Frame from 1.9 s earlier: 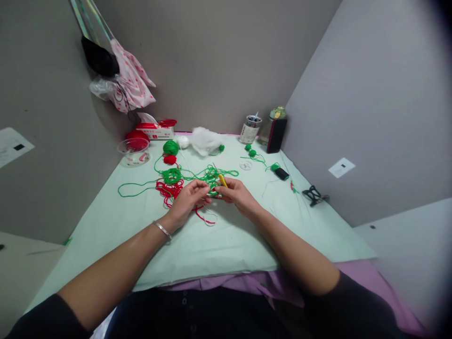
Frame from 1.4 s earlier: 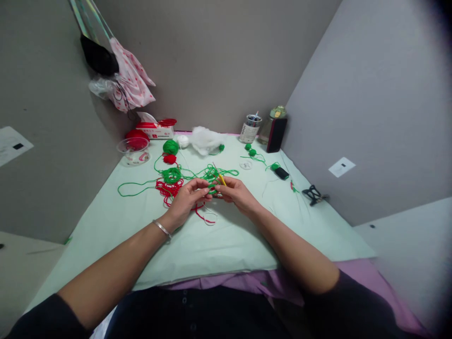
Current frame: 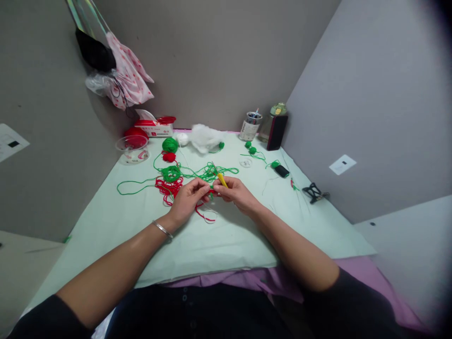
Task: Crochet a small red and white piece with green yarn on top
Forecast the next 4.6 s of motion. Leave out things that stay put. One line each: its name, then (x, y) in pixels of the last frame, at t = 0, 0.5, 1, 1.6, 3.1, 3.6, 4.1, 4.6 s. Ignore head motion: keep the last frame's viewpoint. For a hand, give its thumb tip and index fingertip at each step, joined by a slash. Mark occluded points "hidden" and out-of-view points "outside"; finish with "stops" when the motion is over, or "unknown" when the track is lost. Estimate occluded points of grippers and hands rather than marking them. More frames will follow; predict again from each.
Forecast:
yellow-handled crochet hook: (222, 179) (221, 179) (222, 178) (219, 185) (250, 163) (238, 170) (225, 180) (224, 180)
loose red yarn: (168, 187) (168, 187) (168, 187) (168, 187) (168, 187) (168, 187) (168, 187) (176, 195)
small red, white and green crocheted piece: (213, 188) (213, 187) (213, 189) (211, 189) (238, 164) (246, 167) (255, 171) (255, 171)
left hand: (214, 186)/(209, 191) (215, 185)/(210, 192) (216, 189)/(211, 192) (213, 186)/(208, 188) (191, 166)/(189, 172) (189, 166)/(187, 172) (192, 184)/(189, 184) (184, 191)/(183, 187)
right hand: (211, 186)/(214, 189) (212, 184)/(215, 190) (213, 181)/(217, 188) (209, 190)/(218, 197) (239, 163)/(240, 169) (229, 172)/(232, 178) (217, 186)/(212, 186) (215, 187)/(214, 189)

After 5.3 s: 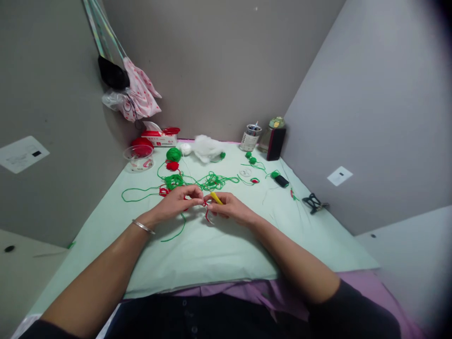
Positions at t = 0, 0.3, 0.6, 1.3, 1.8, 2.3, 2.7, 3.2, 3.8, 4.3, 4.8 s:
yellow-handled crochet hook: (216, 198) (231, 184) (253, 172) (241, 178) (238, 222) (260, 211) (268, 207) (236, 231) (243, 223) (239, 220) (243, 216)
loose red yarn: (191, 200) (181, 197) (182, 196) (184, 188) (188, 204) (195, 215) (205, 213) (205, 194) (229, 225) (225, 228) (225, 223)
left hand: (205, 200)/(201, 203) (188, 178)/(190, 180) (178, 196)/(184, 190) (163, 174)/(167, 170) (224, 231)/(224, 219) (223, 220)/(222, 225) (215, 216)/(215, 221) (204, 177)/(208, 180) (226, 238)/(226, 230) (223, 230)/(222, 234) (219, 222)/(215, 225)
right hand: (205, 207)/(203, 207) (222, 187)/(220, 196) (245, 173)/(240, 177) (232, 179)/(231, 186) (219, 228)/(222, 240) (242, 211)/(237, 210) (255, 206)/(252, 206) (223, 240)/(220, 245) (232, 232)/(232, 237) (226, 227)/(226, 231) (230, 220)/(231, 222)

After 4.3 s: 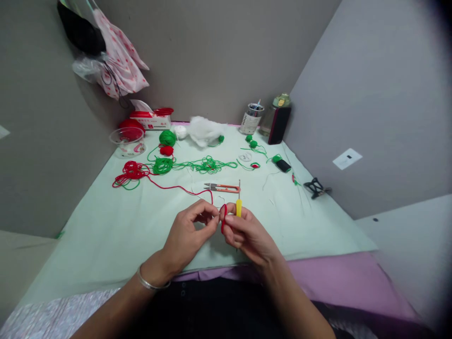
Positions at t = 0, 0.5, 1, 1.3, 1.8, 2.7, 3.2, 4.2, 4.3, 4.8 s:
yellow-handled crochet hook: (239, 207) (243, 202) (247, 208) (245, 210) (244, 213) (250, 211) (251, 210) (255, 249) (261, 240) (260, 208)
loose red yarn: (223, 216) (222, 210) (224, 212) (223, 211) (221, 213) (214, 207) (206, 202) (220, 213) (221, 214) (223, 217)
left hand: (221, 217)/(220, 222) (216, 209)/(213, 212) (223, 217)/(223, 221) (218, 215)/(218, 220) (221, 213)/(221, 217) (213, 204)/(209, 210) (200, 196)/(197, 201) (220, 211)/(219, 217) stops
right hand: (224, 214)/(224, 219) (228, 206)/(230, 208) (225, 210)/(227, 214) (222, 211)/(225, 215) (222, 210)/(220, 215) (243, 194)/(228, 199) (259, 189)/(229, 197) (229, 224)/(221, 224) (230, 223)/(224, 221) (244, 204)/(235, 213)

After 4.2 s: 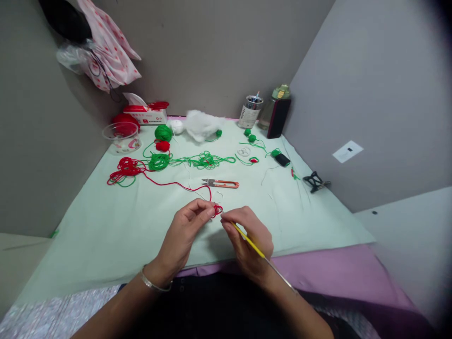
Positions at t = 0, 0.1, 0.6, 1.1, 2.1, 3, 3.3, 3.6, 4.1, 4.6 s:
yellow-handled crochet hook: (253, 246) (259, 236) (258, 204) (257, 204) (259, 215) (266, 212) (266, 213) (264, 217) (257, 258) (270, 211)
loose red yarn: (217, 209) (218, 210) (220, 213) (219, 209) (217, 225) (223, 217) (222, 217) (222, 218) (221, 213) (218, 216)
left hand: (217, 207)/(216, 214) (218, 208)/(215, 216) (220, 207)/(216, 216) (207, 199)/(216, 203) (164, 171)/(183, 224) (233, 235)/(228, 191) (224, 215)/(226, 200) (230, 218)/(217, 183) (232, 220)/(230, 197) (226, 217)/(225, 194)
right hand: (226, 220)/(218, 221) (227, 219)/(220, 218) (241, 199)/(233, 209) (238, 200)/(228, 203) (238, 214)/(225, 218) (246, 208)/(233, 213) (244, 211)/(233, 214) (240, 213)/(229, 216) (226, 227)/(223, 218) (246, 207)/(237, 211)

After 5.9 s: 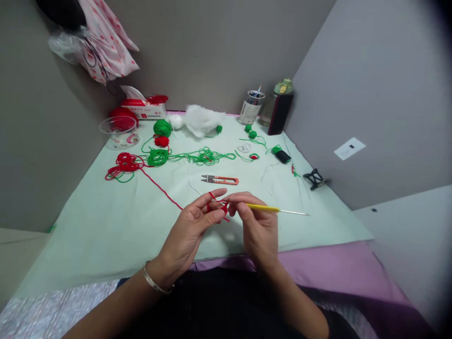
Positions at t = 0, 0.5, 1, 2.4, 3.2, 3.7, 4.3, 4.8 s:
yellow-handled crochet hook: (262, 208) (267, 203) (270, 208) (263, 202) (266, 206) (265, 212) (256, 218) (258, 226)
loose red yarn: (223, 207) (216, 208) (220, 210) (230, 210) (232, 209) (230, 213) (222, 206) (224, 202)
left hand: (229, 207)/(227, 189) (222, 205)/(224, 189) (232, 210)/(230, 193) (237, 227)/(232, 192) (222, 201)/(233, 192) (234, 214)/(234, 192) (228, 208)/(223, 187) (230, 203)/(222, 181)
right hand: (236, 201)/(229, 200) (246, 199)/(237, 201) (245, 205)/(236, 207) (243, 199)/(237, 197) (243, 201)/(237, 197) (238, 203)/(232, 201) (223, 208)/(220, 206) (227, 205)/(226, 207)

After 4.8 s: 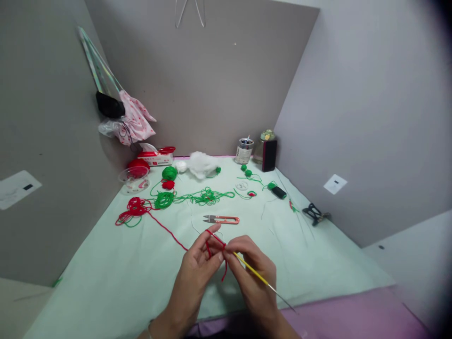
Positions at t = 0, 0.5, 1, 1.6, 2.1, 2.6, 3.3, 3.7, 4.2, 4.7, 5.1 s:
yellow-handled crochet hook: (254, 272) (256, 252) (249, 266) (263, 250) (271, 263) (246, 303) (261, 256) (272, 255) (265, 254) (240, 305) (263, 260)
left hand: (227, 248)/(221, 224) (226, 245)/(221, 224) (226, 250)/(217, 221) (221, 247)/(220, 228) (222, 248)/(221, 231) (228, 251)/(225, 234) (226, 251)/(221, 230) (220, 248)/(221, 236) (225, 250)/(224, 233) (225, 251)/(221, 228) (230, 255)/(228, 235)
right hand: (225, 250)/(224, 253) (227, 248)/(226, 249) (227, 251)/(218, 244) (241, 248)/(230, 252) (243, 255)/(232, 253) (228, 265)/(217, 256) (238, 251)/(228, 250) (247, 247)/(237, 247) (240, 250)/(230, 249) (225, 270)/(212, 258) (237, 252)/(228, 251)

